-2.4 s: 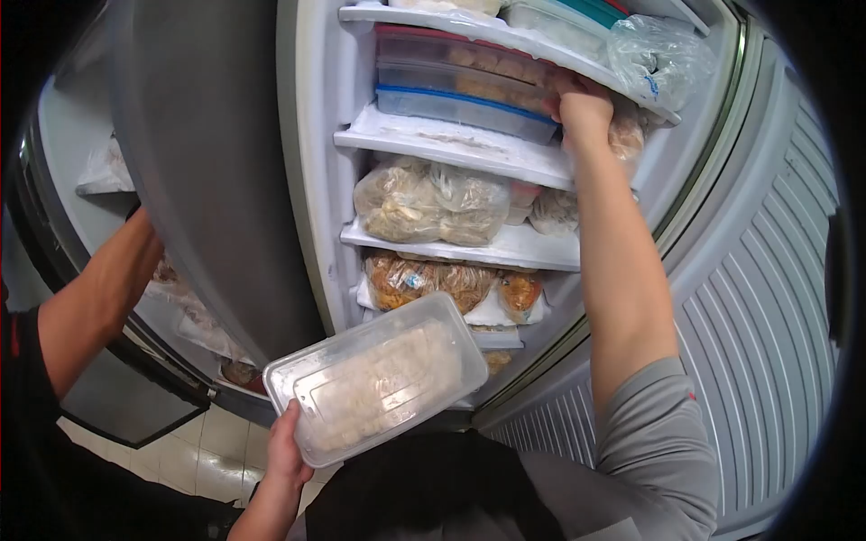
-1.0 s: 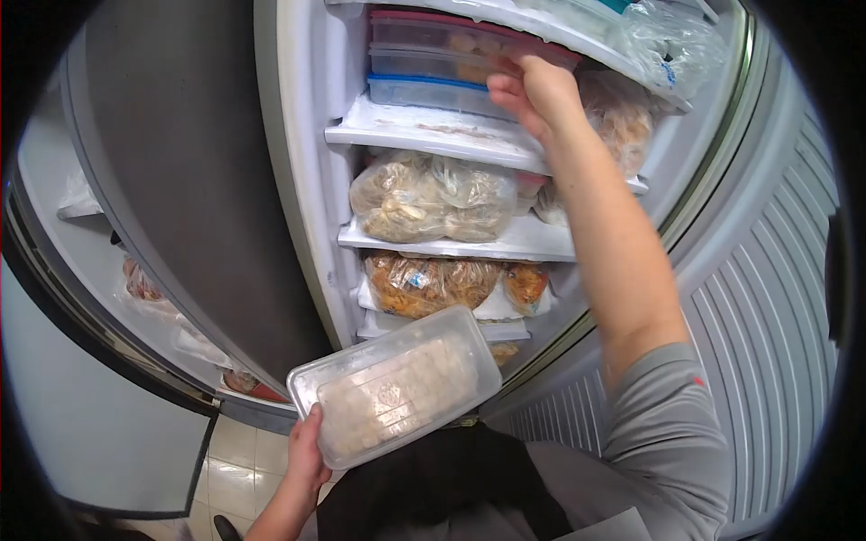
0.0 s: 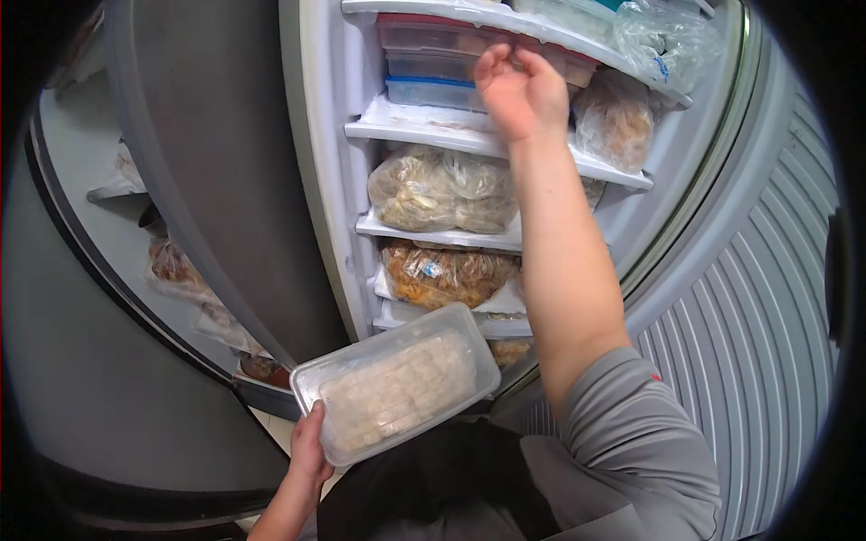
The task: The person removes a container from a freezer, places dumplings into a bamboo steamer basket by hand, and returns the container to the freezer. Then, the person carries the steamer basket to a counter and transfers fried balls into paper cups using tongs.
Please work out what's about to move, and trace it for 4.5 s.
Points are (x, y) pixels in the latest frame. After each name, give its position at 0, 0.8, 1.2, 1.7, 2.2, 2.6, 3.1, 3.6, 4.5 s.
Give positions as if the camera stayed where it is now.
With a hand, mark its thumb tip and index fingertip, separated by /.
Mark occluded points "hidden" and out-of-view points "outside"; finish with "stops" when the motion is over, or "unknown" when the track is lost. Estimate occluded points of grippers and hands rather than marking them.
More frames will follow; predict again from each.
small clear lidded food container: (395, 384) (421, 391) (425, 392) (430, 385) (433, 376) (429, 387) (394, 414) (340, 462) (309, 178)
large clear square dumpling container: (474, 41) (500, 57) (497, 55) (510, 67) (523, 66) (510, 72) (531, 136) (576, 425) (457, 531)
pink square lid: (480, 28) (503, 38) (498, 37) (514, 44) (528, 43) (515, 49) (541, 95) (587, 424) (457, 533)
left hand: (315, 405)/(332, 397) (334, 407)/(354, 403) (338, 406)/(358, 404) (344, 399)/(363, 397) (349, 382)/(367, 380) (354, 383)/(369, 381) (324, 420)/(337, 411) (252, 450)/(268, 424) (235, 135)/(273, 134)
right hand: (518, 52)/(512, 40) (587, 96)/(619, 75) (576, 95)/(584, 63) (599, 114)/(609, 78) (589, 69)/(550, 86) (578, 56)/(558, 67) (630, 125)/(584, 105) (672, 467)/(648, 396) outside

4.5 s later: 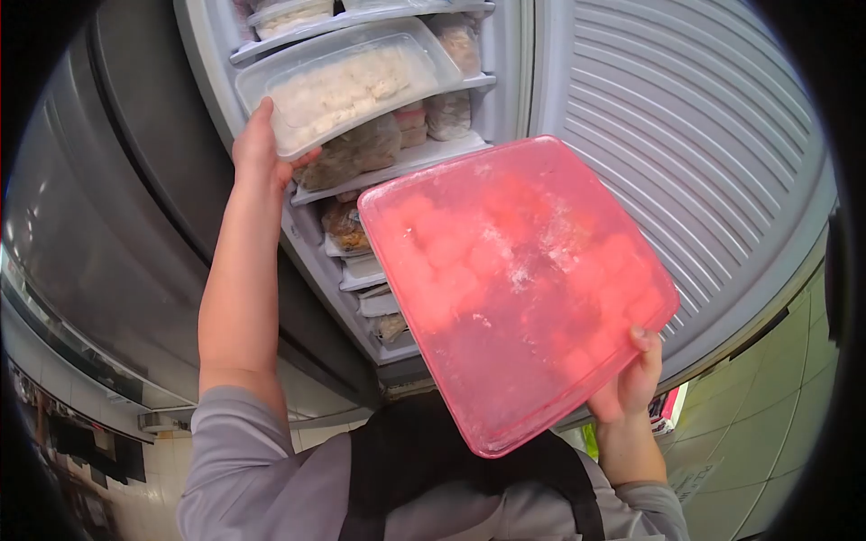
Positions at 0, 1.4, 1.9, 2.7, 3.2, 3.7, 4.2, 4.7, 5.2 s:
small clear lidded food container: (349, 85) (371, 70) (364, 64) (366, 69) (366, 69) hidden hidden hidden hidden
large clear square dumpling container: (514, 287) (505, 288) (500, 297) (460, 300) (376, 394) (311, 415) (290, 413) (220, 487) outside
pink square lid: (514, 281) (506, 283) (501, 292) (459, 296) (373, 397) (306, 420) (286, 415) (222, 490) outside
left hand: (271, 100)/(287, 104) (349, 70)/(335, 45) (358, 83)/(341, 57) (351, 275)/(362, 276) (294, 428)/(328, 414) (253, 476)/(258, 448) (257, 470)/(260, 447) (246, 539)/(242, 526) outside
right hand: (639, 329)/(610, 286) (604, 321)/(581, 287) (594, 326)/(565, 295) (561, 275)/(527, 254) (429, 313)/(411, 318) (310, 318)/(300, 336) (275, 338)/(275, 353) (176, 444)/(187, 459) outside

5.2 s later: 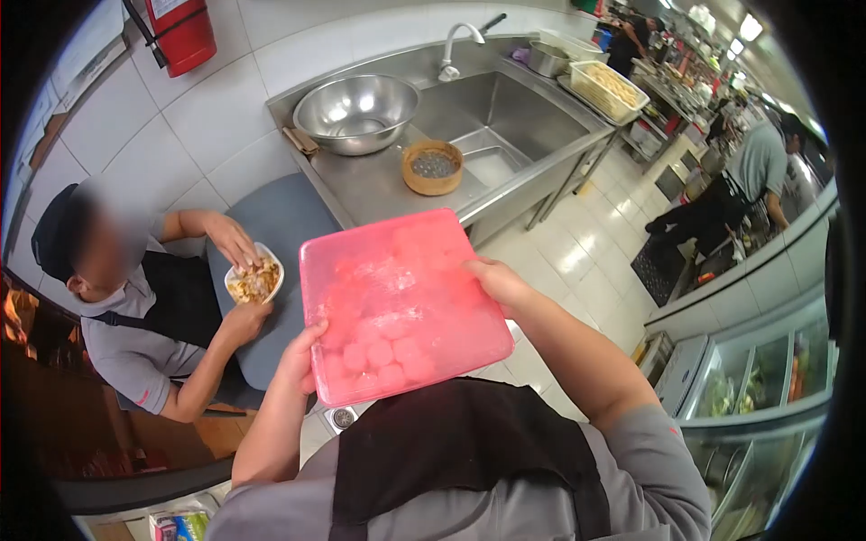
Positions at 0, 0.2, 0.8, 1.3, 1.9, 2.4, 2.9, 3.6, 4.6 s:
large clear square dumpling container: (402, 307) (393, 276) (379, 265) (375, 258) (376, 252) (377, 226) (393, 184) (389, 176) (389, 176)
pink square lid: (402, 303) (388, 282) (363, 293) (362, 284) (361, 280) (367, 250) (385, 200) (360, 65) (342, 87)
steel mixing bowl: (356, 114) (356, 114) (364, 105) (491, 106) (502, 151) (476, 115) stops
bamboo steamer basket: (432, 166) (432, 166) (432, 166) (432, 166) (432, 166) (406, 141) (387, 116) stops
left hand: (323, 323)/(344, 318) (326, 303)/(340, 299) (340, 297)/(340, 299) (340, 297)/(340, 298) (340, 286)/(340, 290) (338, 262)/(333, 263) (354, 209)/(336, 220) (329, 158)/(310, 165) (362, 231)/(348, 244)
right hand: (463, 262)/(451, 268) (444, 230)/(444, 238) (395, 131)/(389, 129) (513, 111)/(510, 110) (495, 170)/(491, 165) (430, 146)/(433, 138) (416, 144)/(420, 148) (391, 28)/(387, 24) (377, 76)/(370, 80)

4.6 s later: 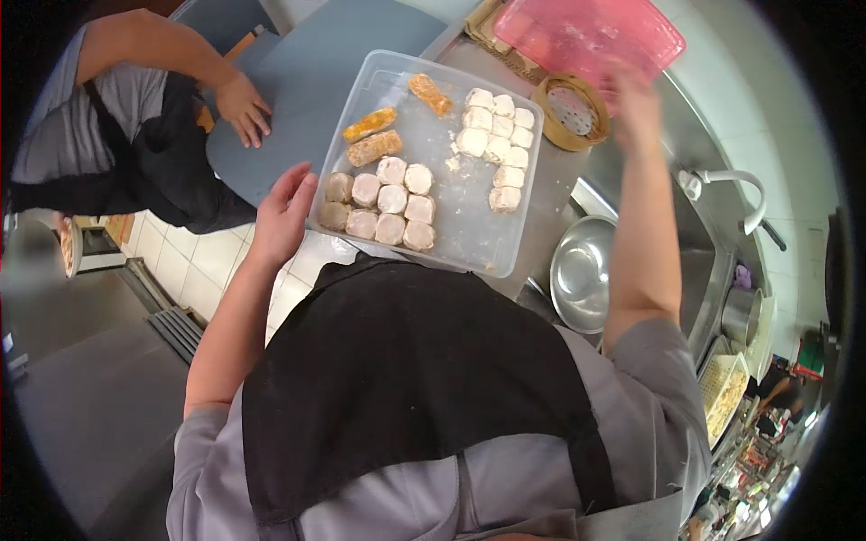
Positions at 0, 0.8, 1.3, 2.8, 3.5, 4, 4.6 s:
pale frozen dumpling: (418, 177) (416, 179) (417, 183) (578, 93) (564, 102) stops
pale frozen dumpling: (391, 170) (391, 170) (391, 170) (391, 170) (391, 170) (390, 176) (414, 157)
left hand: (311, 179)/(308, 166) (330, 163)/(333, 151) stops
right hand: (615, 67)/(603, 59) (424, 189)/(412, 166) (420, 197)/(421, 176) (582, 104)/(575, 82) (439, 162)/(416, 137) (405, 178)/(377, 172) (416, 176)/(415, 153)

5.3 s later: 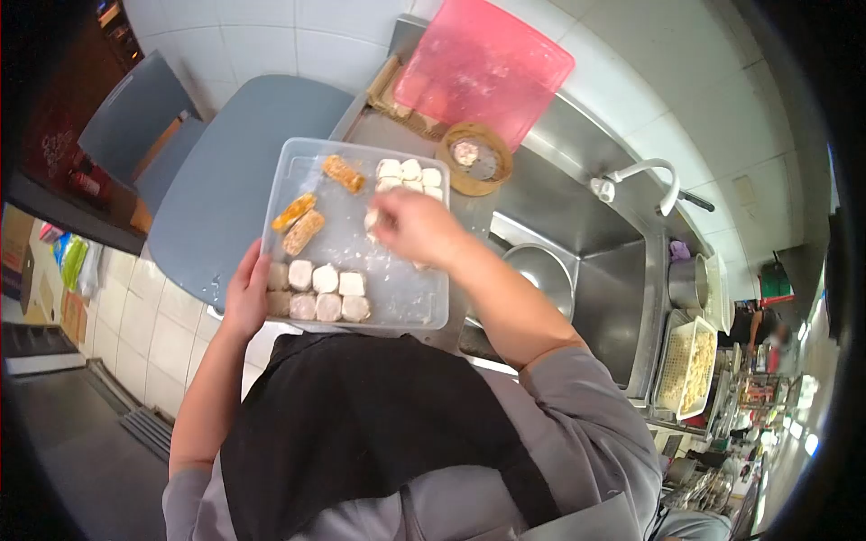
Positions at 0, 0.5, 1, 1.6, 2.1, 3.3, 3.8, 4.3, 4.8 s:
pale frozen dumpling: (374, 219) (491, 157) stops
pale frozen dumpling: (426, 257) (426, 257) (426, 257) (419, 256) (422, 250) (422, 249) (416, 250) (412, 252) (379, 251)
right hand: (384, 224)/(380, 201) (495, 156)/(505, 147) (431, 221)/(423, 206) (419, 252)/(413, 249) (431, 258)/(414, 240) (434, 265)/(442, 245) (423, 272)/(434, 255) (427, 260)/(402, 245) (379, 265)/(382, 248)

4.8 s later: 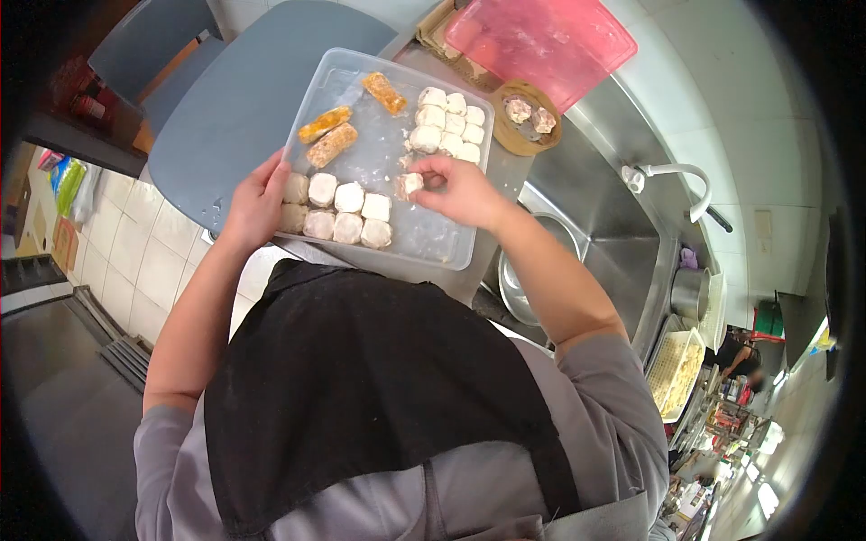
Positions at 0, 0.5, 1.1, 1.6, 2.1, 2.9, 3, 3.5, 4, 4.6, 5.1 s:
pale frozen dumpling: (411, 184) (434, 196) (514, 111) (533, 95) stops
right hand: (411, 198)/(415, 181) (439, 214)/(439, 183) (515, 130)/(511, 109) (537, 98)/(531, 82) (505, 137)/(498, 120) (468, 185)/(457, 178) (468, 185)/(457, 176) (475, 181)/(476, 161) (470, 191)/(469, 166) (466, 192)/(459, 165) (469, 193)/(471, 170)

